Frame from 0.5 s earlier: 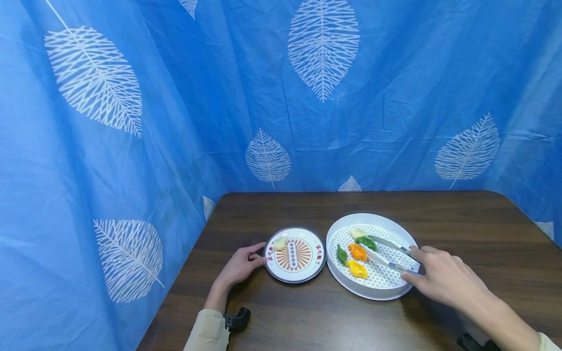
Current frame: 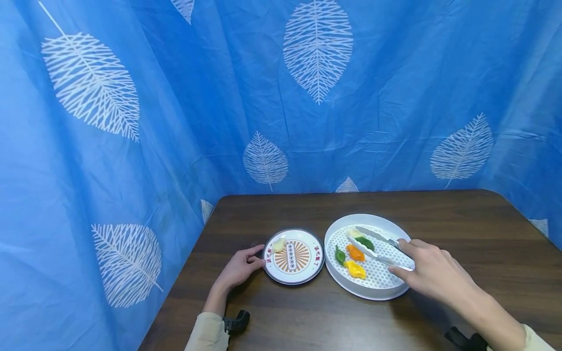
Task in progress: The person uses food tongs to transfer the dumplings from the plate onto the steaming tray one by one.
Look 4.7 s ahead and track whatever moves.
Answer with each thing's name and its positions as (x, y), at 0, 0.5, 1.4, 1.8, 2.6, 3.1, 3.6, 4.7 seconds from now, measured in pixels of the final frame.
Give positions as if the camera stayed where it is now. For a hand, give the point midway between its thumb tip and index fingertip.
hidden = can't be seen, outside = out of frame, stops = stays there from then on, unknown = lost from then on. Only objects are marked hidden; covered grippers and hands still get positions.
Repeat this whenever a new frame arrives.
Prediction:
metal food tongs: (379, 249) (347, 250) (306, 254) (297, 253) (299, 252) (320, 251) (340, 256) (400, 268)
white dumpling: (278, 246) (278, 246) (278, 246) (278, 246) (281, 242) (299, 240) (317, 241) (370, 255)
right hand: (396, 260) (360, 260) (319, 259) (309, 259) (310, 260) (333, 259) (357, 265) (420, 279)

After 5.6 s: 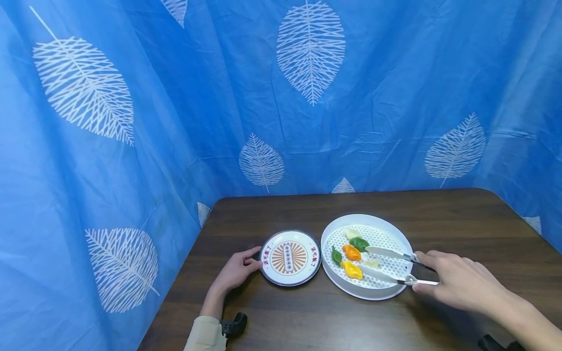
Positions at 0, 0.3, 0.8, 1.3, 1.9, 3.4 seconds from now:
metal food tongs: (399, 268) (399, 268) (384, 262) (343, 264) (303, 273) (301, 271)
right hand: (417, 272) (417, 273) (402, 270) (361, 275) (317, 284) (314, 285)

